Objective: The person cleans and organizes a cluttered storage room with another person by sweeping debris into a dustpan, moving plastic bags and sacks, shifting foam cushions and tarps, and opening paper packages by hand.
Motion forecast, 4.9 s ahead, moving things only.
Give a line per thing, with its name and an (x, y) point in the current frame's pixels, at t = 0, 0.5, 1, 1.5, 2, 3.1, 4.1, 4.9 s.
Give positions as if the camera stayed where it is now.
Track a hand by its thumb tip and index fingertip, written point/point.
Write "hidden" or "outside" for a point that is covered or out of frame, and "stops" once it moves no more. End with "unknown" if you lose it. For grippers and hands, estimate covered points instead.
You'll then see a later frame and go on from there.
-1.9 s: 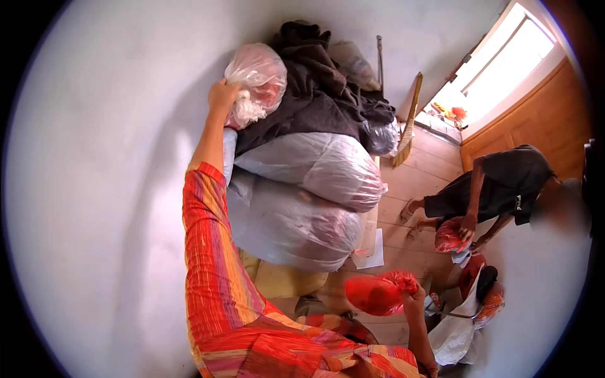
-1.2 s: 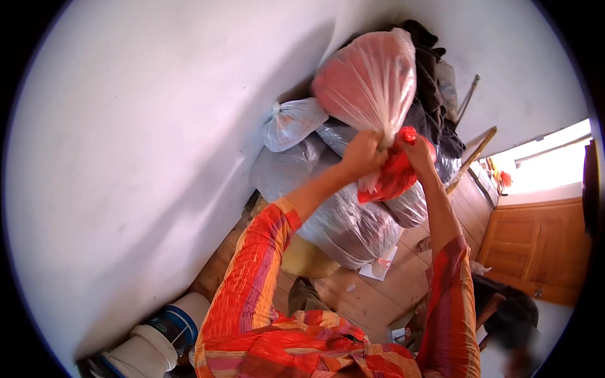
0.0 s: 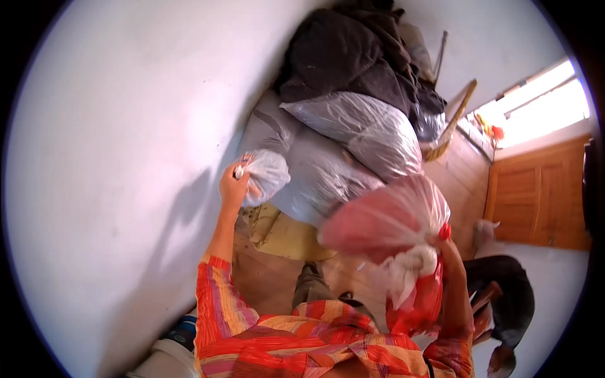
translucent knotted bag with pink-red contents: (386, 223) (414, 341) outside outside outside (452, 369) stops
small red plastic bag: (418, 301) outside outside outside outside outside (455, 362) (427, 361)
small pale blue knotted bag: (264, 176) (335, 269) (404, 343) (431, 353) (447, 361) (466, 352) (464, 345) (464, 345)
left hand: (245, 175)/(242, 169) (317, 270)/(318, 261) (408, 349)/(411, 344) (442, 357)/(444, 353) (457, 365)/(458, 361) (471, 361)/(471, 359) (418, 370)/(416, 366) (384, 376)/(380, 372)
right hand: (431, 242)/(425, 238) (410, 366)/(410, 362) outside outside outside outside (455, 372)/(455, 370) (433, 359)/(433, 363)

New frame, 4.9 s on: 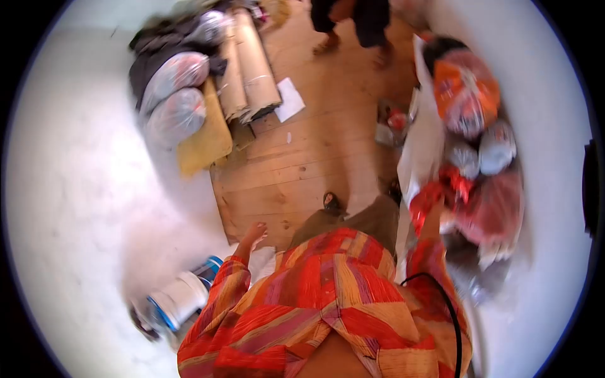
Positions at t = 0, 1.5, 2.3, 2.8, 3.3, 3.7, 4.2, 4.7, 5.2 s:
small red plastic bag: (427, 203) (514, 162) stops
large grayish translucent bag with red tie: (176, 117) (176, 117) (176, 117) (176, 117) (176, 117) (176, 117) (281, 73) (301, 71) (296, 75)
left hand: (269, 226)/(269, 223) (326, 237)/(325, 232) (295, 250)/(296, 246) (269, 262)/(270, 258) (212, 214)/(216, 210) (185, 174)/(189, 170) (186, 158)/(190, 155) (217, 149)/(222, 148) (226, 169)/(230, 168)
right hand: (438, 194)/(453, 204) (503, 186)/(506, 179) (416, 162)/(415, 157) (307, 173)/(308, 167) (244, 135)/(245, 131) (172, 94)/(173, 80) (238, 51)/(257, 38) (257, 35)/(266, 31) (253, 50)/(260, 46)

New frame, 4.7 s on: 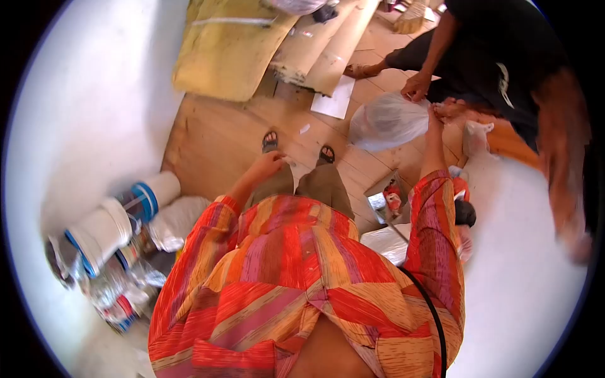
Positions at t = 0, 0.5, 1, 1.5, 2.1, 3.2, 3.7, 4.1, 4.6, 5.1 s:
large grayish translucent bag with red tie: (389, 122) (381, 121) (383, 125) (376, 106) (381, 115) stops
left hand: (282, 161)/(284, 158) (274, 187)/(274, 182) (281, 183)/(283, 179) (330, 121)/(331, 119) (268, 164)/(271, 160) (271, 256)/(269, 253) (243, 268)/(245, 269) (246, 245)/(247, 241) (325, 230)/(324, 224) (332, 164)/(333, 162)
right hand: (430, 104)/(435, 105) (412, 109)/(416, 108) (412, 122)/(414, 119) (404, 100)/(406, 98) (357, 270)/(355, 267) (376, 289)/(377, 283) (328, 291)/(329, 283) (361, 281)/(361, 276) (416, 268)/(414, 264) (414, 262)/(413, 260)

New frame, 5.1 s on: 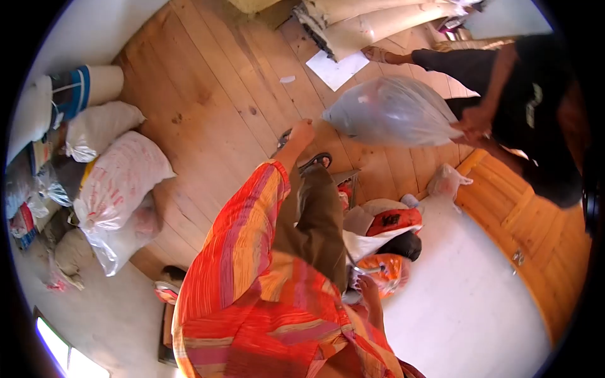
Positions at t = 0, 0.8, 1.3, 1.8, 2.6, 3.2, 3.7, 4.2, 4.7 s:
large grayish translucent bag with red tie: (392, 112) (392, 112) (401, 116) (400, 134) (392, 137) (386, 135) (382, 135) (379, 150) (319, 117)
left hand: (309, 124)/(310, 122) (320, 152)/(318, 150) (387, 102)/(394, 77) (350, 91)/(340, 86) (301, 169)/(301, 167) (258, 234)/(258, 227) (269, 238)/(267, 232) (248, 241)/(249, 234) (182, 222)/(185, 215)
right hand: (359, 280)/(357, 277) (366, 224)/(363, 223) (377, 220)/(374, 219) (375, 230)/(372, 229) (433, 165)/(442, 155) (420, 184)/(423, 178) (427, 193)/(429, 193) (429, 213)/(437, 207) (315, 206)/(340, 182)

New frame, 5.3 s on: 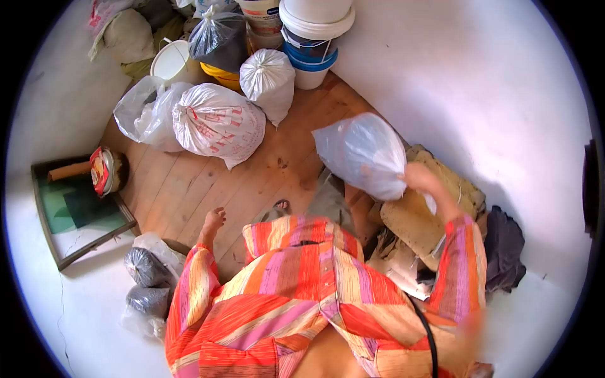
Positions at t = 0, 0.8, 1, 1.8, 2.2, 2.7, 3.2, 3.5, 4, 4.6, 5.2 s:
large grayish translucent bag with red tie: (364, 154) (346, 87) (348, 84) stops
large translucent bag with red and white contents: (460, 276) (460, 276) (460, 276) (460, 276) (460, 276) (460, 276) (388, 295) (383, 284) (373, 284) (375, 294) (351, 296)
left hand: (223, 213)/(224, 209) (283, 188)/(280, 188) (280, 169)/(278, 169) (310, 83)/(312, 83) (374, 195)/(373, 194) (340, 230)/(338, 228) (318, 224)/(315, 220) (334, 241)/(331, 237) (317, 241)/(315, 237) (318, 240)/(316, 236) (325, 246)/(323, 243)
right hand: (398, 178)/(409, 182) (377, 48)/(376, 48) (385, 52)/(383, 47) (338, 264)/(337, 263) (351, 301)/(348, 300) (371, 297)/(368, 286) (395, 287)/(396, 279) (385, 278)/(387, 271) (376, 289)/(376, 282) (311, 276)/(312, 273) (280, 286)/(279, 286)

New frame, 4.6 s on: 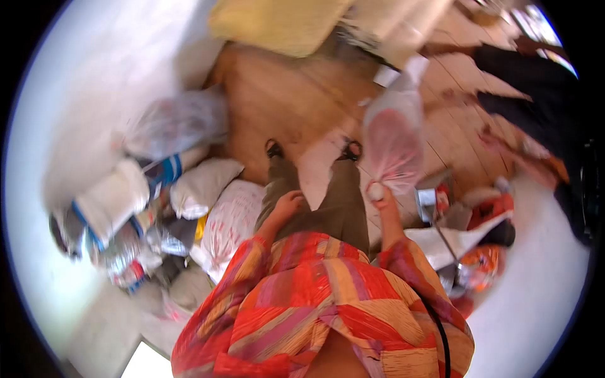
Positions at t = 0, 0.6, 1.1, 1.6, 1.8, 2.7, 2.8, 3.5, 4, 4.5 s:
large translucent bag with red and white contents: (394, 137) (388, 164) (369, 195) (309, 222) (304, 211) (325, 193) (315, 187) (212, 210) (176, 233) (181, 231)
left hand: (300, 198)/(301, 194) (313, 187)/(315, 182) (292, 184)/(291, 174) (353, 164)/(354, 162) (349, 207)/(351, 206) (343, 143)/(342, 139) (341, 163)/(344, 160) (253, 193)/(265, 190) (226, 221)/(232, 213) (229, 218)/(228, 212)
right hand: (380, 182)/(376, 181) (390, 215)/(393, 213) (356, 236)/(361, 238) (303, 298)/(306, 294) (297, 289)/(297, 287) (313, 260)/(313, 260) (310, 255)/(309, 255) (234, 253)/(240, 260) (202, 241)/(210, 245) (192, 225)/(195, 226)

